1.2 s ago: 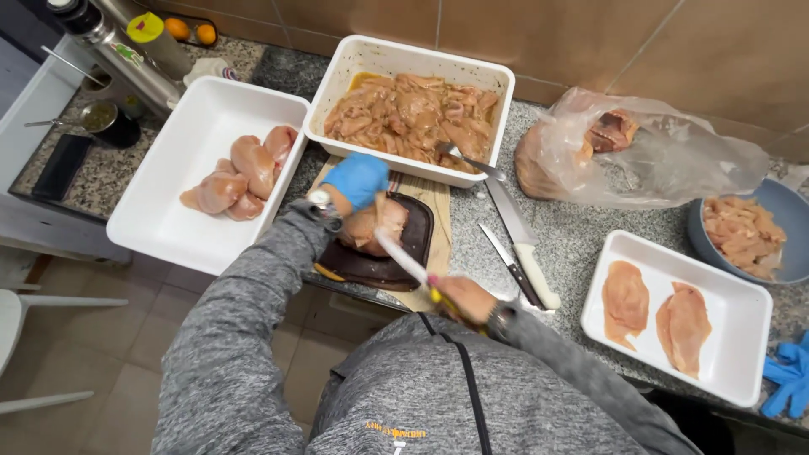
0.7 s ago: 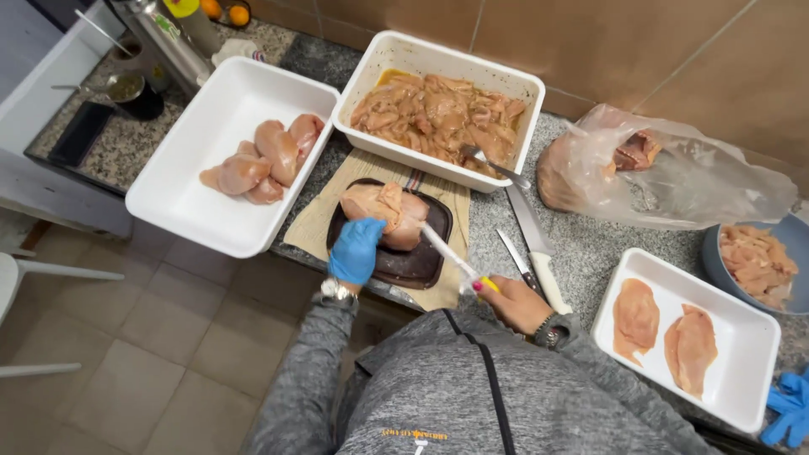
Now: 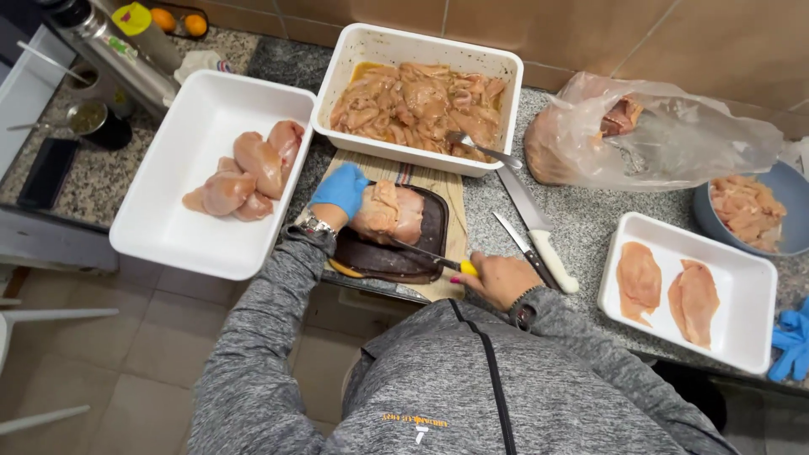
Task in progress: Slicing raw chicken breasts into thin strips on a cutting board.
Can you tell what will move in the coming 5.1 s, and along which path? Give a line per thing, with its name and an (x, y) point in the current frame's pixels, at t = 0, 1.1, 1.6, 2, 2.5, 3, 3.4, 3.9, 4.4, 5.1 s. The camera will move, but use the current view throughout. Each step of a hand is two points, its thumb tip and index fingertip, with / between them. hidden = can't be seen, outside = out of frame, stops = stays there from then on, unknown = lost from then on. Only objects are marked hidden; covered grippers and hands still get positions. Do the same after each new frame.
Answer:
whole raw chicken breast with skin: (387, 214) (392, 216) (391, 204) (404, 200) (392, 218) (399, 217) (402, 215) (392, 211) (383, 219) (397, 212)
yellow-handled knife: (445, 262) (448, 188) (430, 192) (471, 187) (443, 190) (431, 207) (432, 221) (429, 242) (466, 243) (463, 262)
left hand: (377, 181)/(368, 175) (396, 201)/(389, 199) (378, 156)/(371, 160) (410, 221)/(393, 192) (398, 201)/(392, 204) (401, 188)/(398, 189) (399, 187)/(396, 187) (368, 173)/(365, 166) (358, 236)/(341, 246) (375, 255)/(375, 256)
right hand: (455, 279)/(479, 270) (458, 196)/(479, 193) (437, 193)/(450, 190) (490, 198)/(501, 205) (459, 199)/(474, 202) (433, 207)/(446, 213) (438, 220)/(452, 235) (440, 244)/(452, 261) (491, 257)/(494, 272) (471, 287)/(486, 283)

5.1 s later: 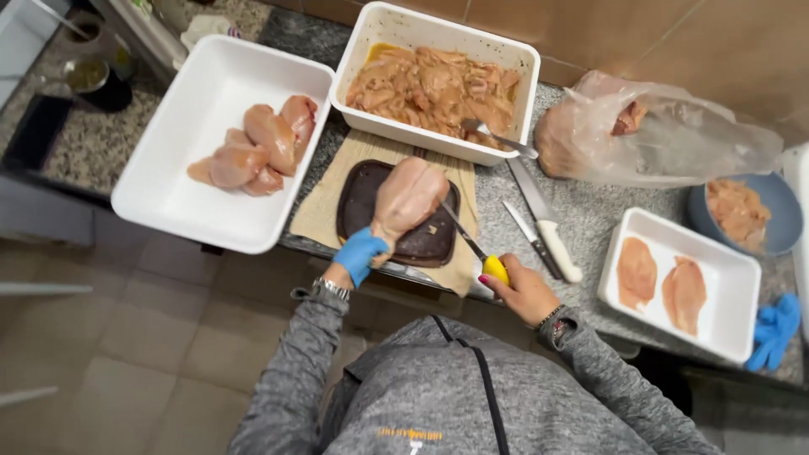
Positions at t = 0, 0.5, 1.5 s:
whole raw chicken breast with skin: (408, 197) (405, 195) (392, 203)
yellow-handled knife: (478, 250) (398, 257) (456, 282)
left hand: (384, 240)/(384, 241) (386, 235)/(382, 244) (358, 232)/(354, 219)
right hand: (485, 276)/(499, 273) (403, 273)/(428, 274) (460, 304)/(488, 300)

